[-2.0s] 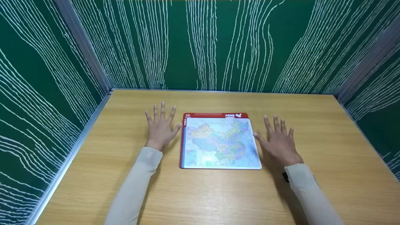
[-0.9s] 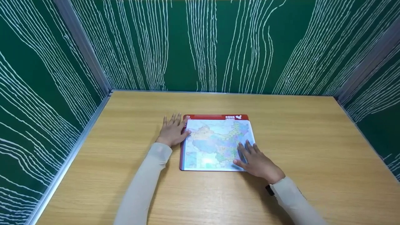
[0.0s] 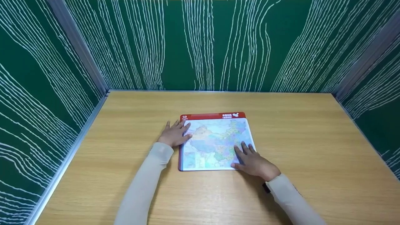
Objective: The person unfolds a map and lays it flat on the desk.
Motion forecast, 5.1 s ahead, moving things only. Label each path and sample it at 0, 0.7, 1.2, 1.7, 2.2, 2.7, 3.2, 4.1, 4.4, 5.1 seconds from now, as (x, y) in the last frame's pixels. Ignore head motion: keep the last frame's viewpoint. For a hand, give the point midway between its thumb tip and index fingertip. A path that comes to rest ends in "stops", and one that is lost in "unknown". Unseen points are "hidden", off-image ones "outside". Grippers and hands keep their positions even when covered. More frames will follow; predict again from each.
right hand: (241, 155) (244, 153) (245, 151) (246, 148) (248, 145) (248, 143) (248, 141) (248, 140) (248, 140) (244, 134)

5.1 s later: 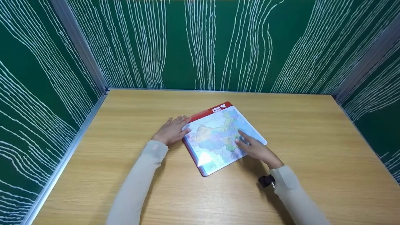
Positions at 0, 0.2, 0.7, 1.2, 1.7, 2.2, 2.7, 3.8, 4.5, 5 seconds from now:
right hand: (245, 134) (240, 139) (232, 146) (231, 149) (231, 148) (232, 151) (234, 153) (238, 149) (238, 144) (238, 143)

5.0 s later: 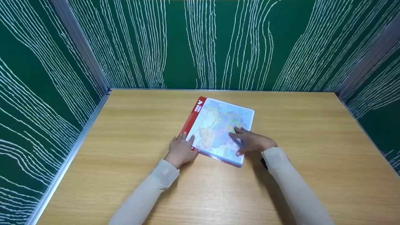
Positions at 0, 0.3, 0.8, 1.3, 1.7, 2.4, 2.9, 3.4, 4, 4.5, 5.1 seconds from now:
left hand: (205, 143) (205, 142) (203, 133) (204, 131) unknown
right hand: (239, 142) (240, 144) (240, 143) (236, 147) (234, 148) (235, 147) (237, 145) (237, 142) (236, 143) (237, 143) (241, 133)

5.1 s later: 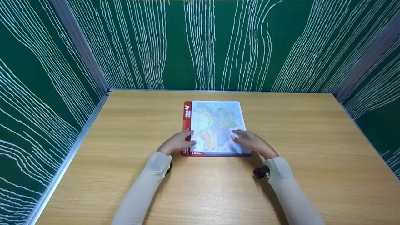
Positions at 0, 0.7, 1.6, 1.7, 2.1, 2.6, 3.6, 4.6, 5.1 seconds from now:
left hand: (203, 136) (188, 119) (192, 127) (192, 127) (193, 129) (192, 127) (192, 127) (190, 129) (189, 130)
right hand: (240, 133) (256, 123) (254, 127) (254, 126) (254, 127) (254, 129) stops

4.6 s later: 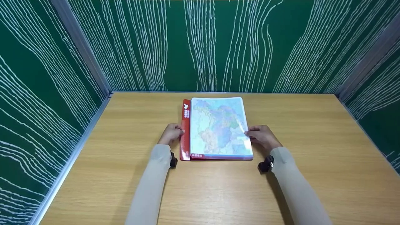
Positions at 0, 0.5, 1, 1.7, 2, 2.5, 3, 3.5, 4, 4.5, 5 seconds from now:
left hand: (191, 131) (190, 131) (191, 132) (188, 131) (187, 131) (185, 131) (184, 131) (182, 132) (181, 132) stops
right hand: (253, 132) (254, 131) (255, 132) (257, 133) (259, 133) (261, 133) (262, 134) (263, 133) (263, 133) stops

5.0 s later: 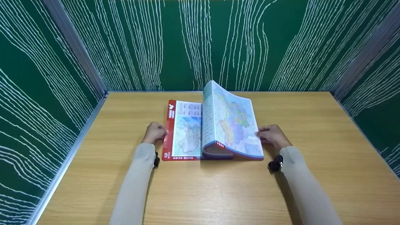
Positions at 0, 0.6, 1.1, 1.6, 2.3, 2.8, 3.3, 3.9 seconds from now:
right hand: (263, 132) (264, 133) (268, 132) (269, 132) (271, 132) (273, 132) stops

